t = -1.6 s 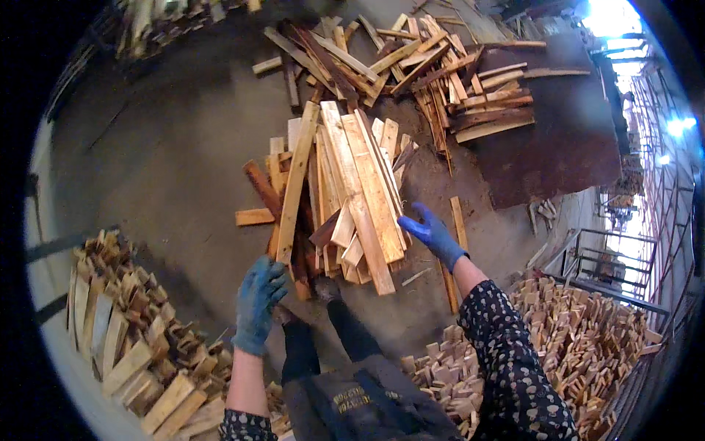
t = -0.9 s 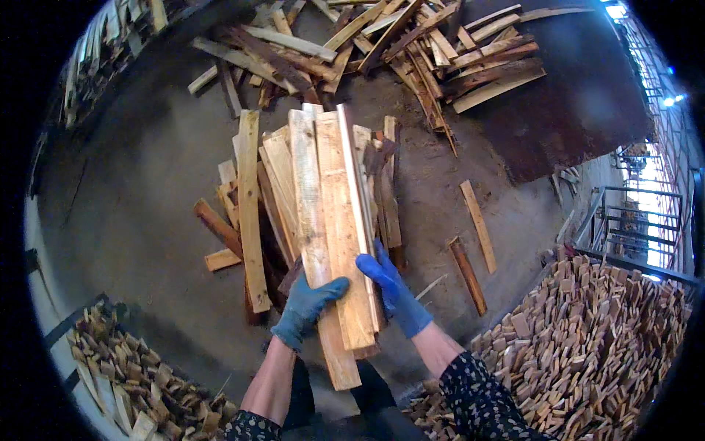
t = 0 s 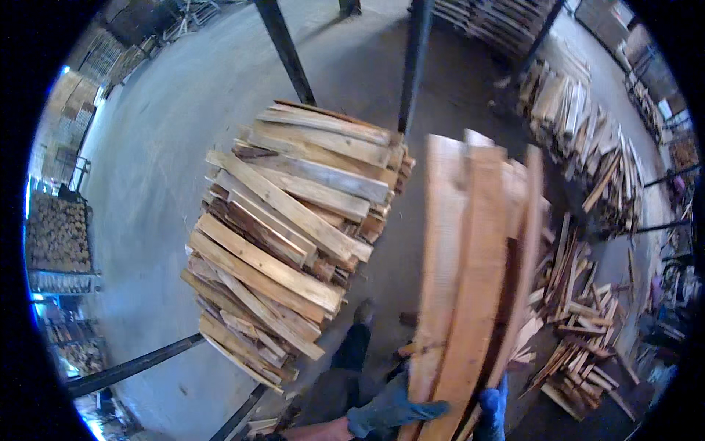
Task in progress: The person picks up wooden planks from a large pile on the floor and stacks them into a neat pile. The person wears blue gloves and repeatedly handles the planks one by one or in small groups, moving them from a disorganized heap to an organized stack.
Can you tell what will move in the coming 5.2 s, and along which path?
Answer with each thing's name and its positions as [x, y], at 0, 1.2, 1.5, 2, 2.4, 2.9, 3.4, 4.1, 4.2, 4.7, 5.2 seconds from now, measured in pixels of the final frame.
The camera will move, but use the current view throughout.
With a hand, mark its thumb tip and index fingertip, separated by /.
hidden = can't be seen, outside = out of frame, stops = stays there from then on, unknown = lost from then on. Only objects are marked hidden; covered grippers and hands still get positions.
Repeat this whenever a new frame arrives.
bundle of pale planks: [468, 287] [203, 353] [231, 351] [222, 353] [213, 360] [235, 372] stops
bundle of wide knotty planks: hidden hidden hidden hidden hidden [498, 358] [498, 358] [489, 354] [491, 356] [495, 357] [502, 389]
short tan plank: hidden [252, 320] [252, 320] [244, 325] [242, 340] stops
thin wooden strip: hidden hidden [243, 353] [243, 353] [234, 355] [221, 358] [431, 371] [450, 377] [450, 377] [450, 377] hidden
left hand: [450, 404]/[439, 364] [257, 388]/[248, 379] [255, 370]/[251, 374] [256, 363]/[240, 366] [234, 380]/[234, 376] [223, 370]/[238, 360] [301, 378]/[303, 377] [479, 368]/[477, 338] [474, 377]/[475, 346] [474, 384]/[474, 353] [481, 434]/[480, 393]
right hand: [491, 378]/[489, 362] [236, 382]/[227, 350] [247, 366]/[231, 349] [254, 355]/[241, 335] [288, 393]/[280, 378] [403, 385]/[402, 373] [426, 398]/[431, 391] [482, 380]/[476, 377] [480, 378]/[479, 375] [478, 381]/[473, 374] [476, 433]/[471, 429]

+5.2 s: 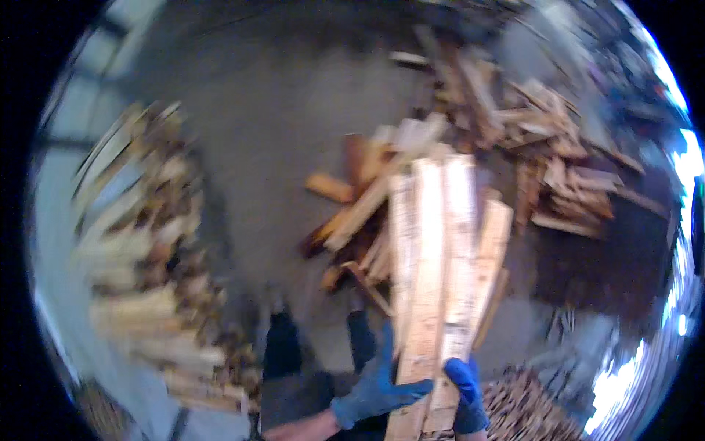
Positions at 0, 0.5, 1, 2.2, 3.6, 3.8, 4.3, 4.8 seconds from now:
bundle of wide knotty planks: [438, 287] [150, 292] [199, 383] [186, 374] hidden hidden hidden hidden
long yellowish knotty plank: [380, 185] [380, 185] [380, 185] [380, 185] [380, 185] [380, 185] [410, 173] [407, 176]
smooth light plank: hidden hidden hidden hidden [375, 301] [448, 302] [450, 224] [437, 235]
left hand: [431, 380]/[392, 316] outside/[191, 391] [241, 397]/[240, 395] [226, 370]/[205, 373] [378, 247]/[380, 230] [373, 186]/[368, 166] [400, 219]/[389, 206] [396, 209]/[386, 208]
right hand: [447, 359]/[444, 352] [249, 433]/[234, 365] [277, 426]/[270, 413] [227, 393]/[224, 380] [389, 304]/[384, 298] [444, 292]/[443, 289] [456, 227]/[451, 224] [443, 234]/[424, 235]

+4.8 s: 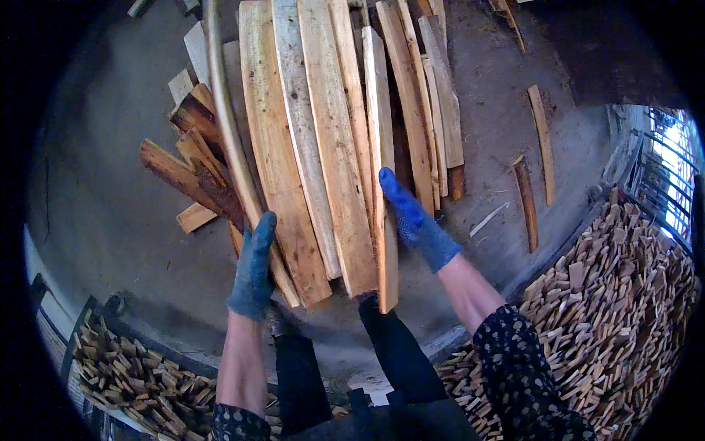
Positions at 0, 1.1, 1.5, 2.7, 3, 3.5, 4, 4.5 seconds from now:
bundle of long tan planks: [308, 154] outside hidden outside outside outside outside hidden
smooth light plank: [381, 171] [487, 426] hidden hidden hidden hidden hidden hidden
golden tan plank: hidden hidden hidden hidden hidden hidden [173, 105] [256, 80]
long pale plank: hidden hidden hidden [168, 191] [168, 191] [168, 191] [168, 191] [212, 150]
left hand: [275, 217]/[275, 209] outside/[404, 429] outside [367, 427]/[361, 426] [370, 432]/[365, 434] [398, 428]/[390, 432] outside [196, 154]/[180, 101]
right hand: [385, 169]/[366, 179] outside/[482, 428] unknown

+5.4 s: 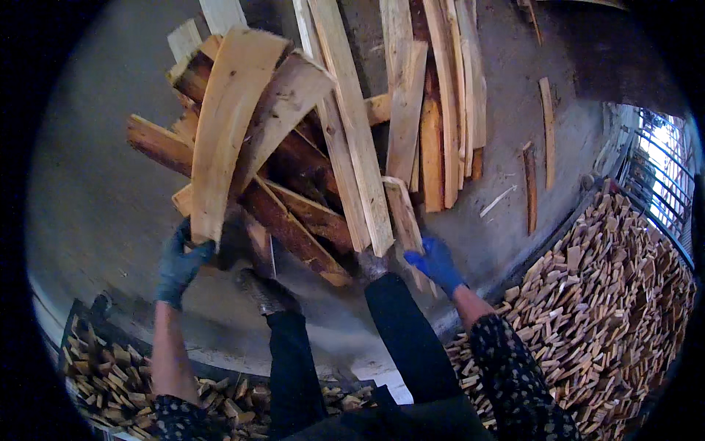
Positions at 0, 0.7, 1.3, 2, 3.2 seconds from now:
bundle of pale and bark-covered planks: [336, 138] [336, 138] [325, 125] [283, 147] hidden
golden tan plank: [224, 127] [225, 124] [253, 199] [284, 214] outside
long pale plank: [270, 123] [266, 118] [252, 131] [227, 140] hidden
short pale knotty plank: [410, 234] [355, 111] [371, 129] [326, 167] hidden
left hand: [205, 241]/[199, 225] [264, 230]/[247, 213] [280, 220]/[273, 206] [225, 220]/[243, 209] unknown
right hand: [410, 256]/[419, 240] [357, 133]/[371, 118] [371, 146]/[367, 142] [329, 228]/[322, 215] outside

